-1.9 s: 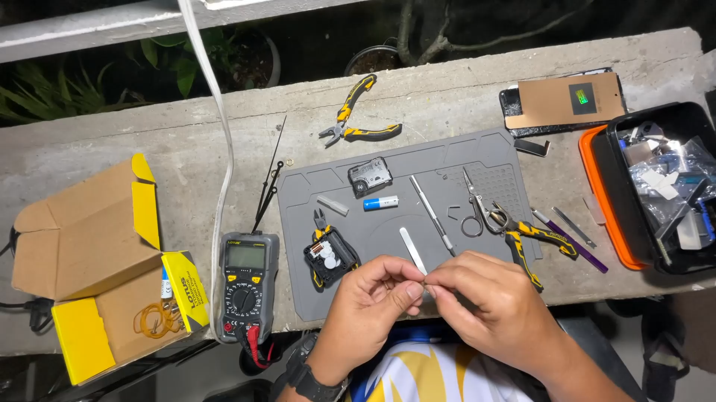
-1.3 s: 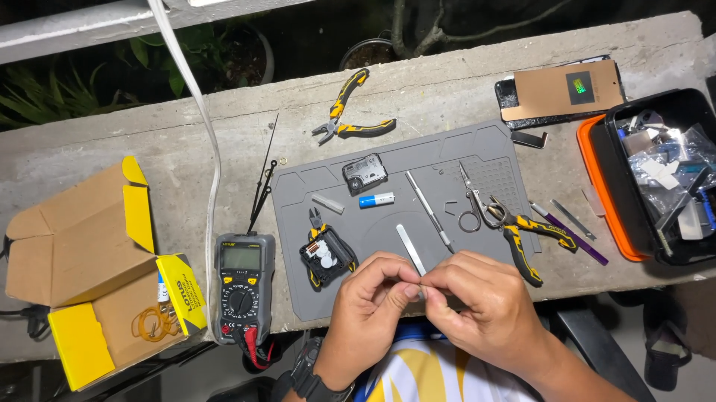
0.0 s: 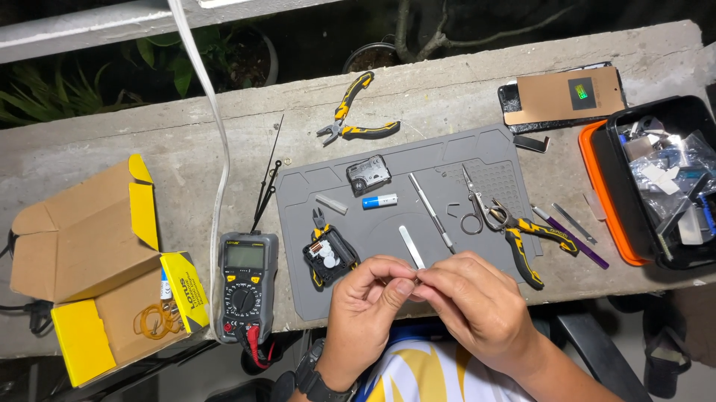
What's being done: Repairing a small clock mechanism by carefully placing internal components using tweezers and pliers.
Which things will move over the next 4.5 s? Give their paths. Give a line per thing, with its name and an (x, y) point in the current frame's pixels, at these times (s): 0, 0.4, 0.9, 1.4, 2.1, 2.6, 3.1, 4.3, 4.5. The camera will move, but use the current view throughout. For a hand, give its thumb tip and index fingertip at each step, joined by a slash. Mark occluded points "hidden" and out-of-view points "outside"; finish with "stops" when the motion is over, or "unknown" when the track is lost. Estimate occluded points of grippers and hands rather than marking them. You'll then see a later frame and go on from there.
left hand: (409, 281)/(412, 278) (406, 277)/(411, 281) (405, 286)/(417, 286) (403, 290)/(416, 286) (408, 292)/(418, 282) (396, 286)/(406, 285) (404, 288)/(410, 295) (395, 292)/(400, 289) (401, 294)/(405, 290)
right hand: (418, 289)/(422, 277) (424, 288)/(427, 275) (435, 286)/(434, 275) (437, 290)/(436, 281) (435, 288)/(433, 279) (431, 294)/(426, 284) (429, 291)/(424, 281) (428, 295)/(426, 282) (423, 295)/(421, 282)

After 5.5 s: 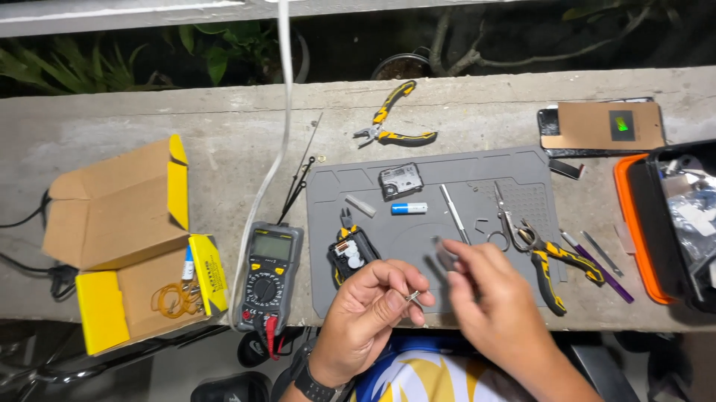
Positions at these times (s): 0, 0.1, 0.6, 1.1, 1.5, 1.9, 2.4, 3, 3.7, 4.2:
silver tweezers: (447, 259) (467, 284) (497, 306) (494, 317) (495, 316) stops
small metal battery contact: (413, 298) (410, 298) (430, 292) (430, 293) (436, 288) (434, 296) stops
left hand: (402, 294)/(404, 296) (401, 293)/(403, 293) (417, 289)/(422, 291) (422, 292)/(425, 289) (426, 293)/(427, 292) stops
right hand: (456, 276)/(444, 245) (474, 282)/(466, 263) (474, 310)/(505, 303) (473, 320)/(504, 316) (472, 319)/(503, 313) (470, 315)/(504, 310) (472, 313)/(504, 309) (471, 311)/(503, 307) stops

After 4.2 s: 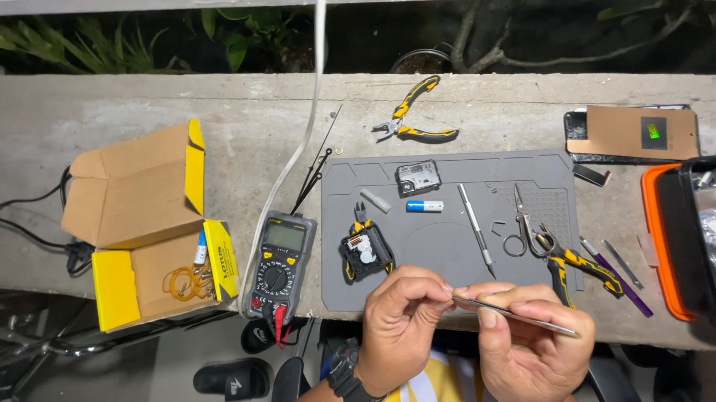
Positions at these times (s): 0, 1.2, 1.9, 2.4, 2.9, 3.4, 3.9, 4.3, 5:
silver tweezers: (517, 316) (514, 315) (509, 311) (510, 311) (511, 310) (520, 323) (514, 330) (512, 331) (451, 263)
small metal battery contact: (453, 296) (449, 294) (446, 292) (449, 293) (451, 292) (450, 292) (446, 298) (446, 299) (419, 283)
left hand: (442, 294)/(445, 297) (441, 292)/(440, 294) (440, 291)/(439, 297) (442, 291)/(442, 301) (442, 291)/(444, 297) (432, 287)/(427, 286) (435, 292)/(431, 293) (436, 290)/(430, 290) (407, 282)/(408, 287)
right hand: (487, 310)/(524, 311) (489, 313)/(525, 311) (485, 308)/(516, 305) (488, 308)/(519, 305) (488, 308)/(518, 305) (493, 320)/(530, 317) (496, 326)/(523, 328) (493, 325)/(520, 328) (457, 286)/(457, 263)

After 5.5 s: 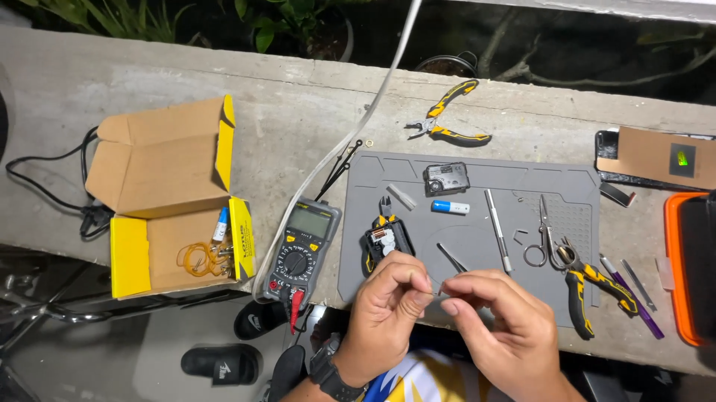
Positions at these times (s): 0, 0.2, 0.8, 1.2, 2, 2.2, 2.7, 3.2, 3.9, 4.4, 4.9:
small metal battery contact: (439, 294) (440, 298) (444, 298) (440, 292) (433, 283) (433, 283) (432, 283) (419, 264) (402, 256) (425, 266) (436, 280)
open black clock mechanism with white gears: (388, 243) (388, 243) (388, 243) (388, 243) (388, 243) (388, 243) (388, 243) (389, 243) (398, 245) (407, 249) (421, 262)
left hand: (426, 287)/(427, 291) (429, 290)/(432, 295) (432, 292)/(440, 294) (427, 286)/(433, 290) (400, 282)/(416, 264) (393, 278)/(406, 266) (380, 278)/(394, 269) (372, 280)/(368, 250) (385, 262)/(376, 219) (391, 265)/(387, 222) (411, 282)/(405, 228)
right hand: (447, 301)/(450, 287) (445, 303)/(447, 288) (452, 299)/(451, 295) (449, 298)/(445, 290) (456, 273)/(454, 266) (462, 284)/(454, 274) (445, 287)/(444, 284) (439, 271)/(434, 273) (427, 265)/(418, 262) (446, 272)/(440, 273) (452, 288)/(445, 284)

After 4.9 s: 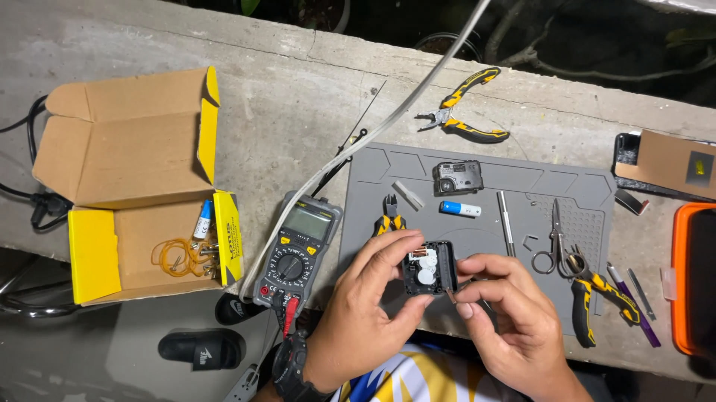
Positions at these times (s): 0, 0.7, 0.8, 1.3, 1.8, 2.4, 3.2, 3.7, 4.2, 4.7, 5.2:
small metal battery contact: (452, 297) (469, 314) (471, 315) (489, 316) (492, 322) (489, 324) (483, 323) (481, 321) stops
open black clock mechanism with white gears: (428, 268) (443, 281) (445, 282) (460, 286) (467, 294) stops
left hand: (424, 296)/(421, 239) (439, 309)/(441, 245) (443, 311)/(440, 243) (457, 320)/(459, 257) (464, 328)/(466, 260) (461, 326)/(468, 264) (463, 328)/(464, 261) (459, 326)/(464, 262) (462, 329)/(468, 265) stops
right hand: (466, 302)/(458, 298) (482, 320)/(475, 317) (486, 320)/(477, 318) (500, 322)/(493, 319) (506, 324)/(497, 322) (504, 326)/(495, 324) (493, 327)/(491, 324) (490, 328)/(486, 320) (495, 323)/(488, 318) (496, 325)/(490, 314) (496, 330)/(487, 318)

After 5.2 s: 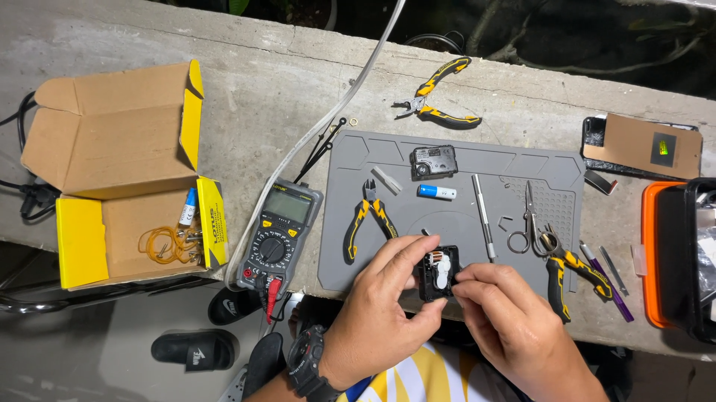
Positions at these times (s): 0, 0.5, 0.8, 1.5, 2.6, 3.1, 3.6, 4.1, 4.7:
right hand: (466, 302)/(458, 291) (478, 299)/(474, 280) (474, 302)/(469, 291) (472, 298)/(463, 294) (474, 299)/(462, 300) (473, 298)/(461, 301) (466, 298)/(459, 292) (475, 301)/(472, 291) (465, 303)/(469, 300)

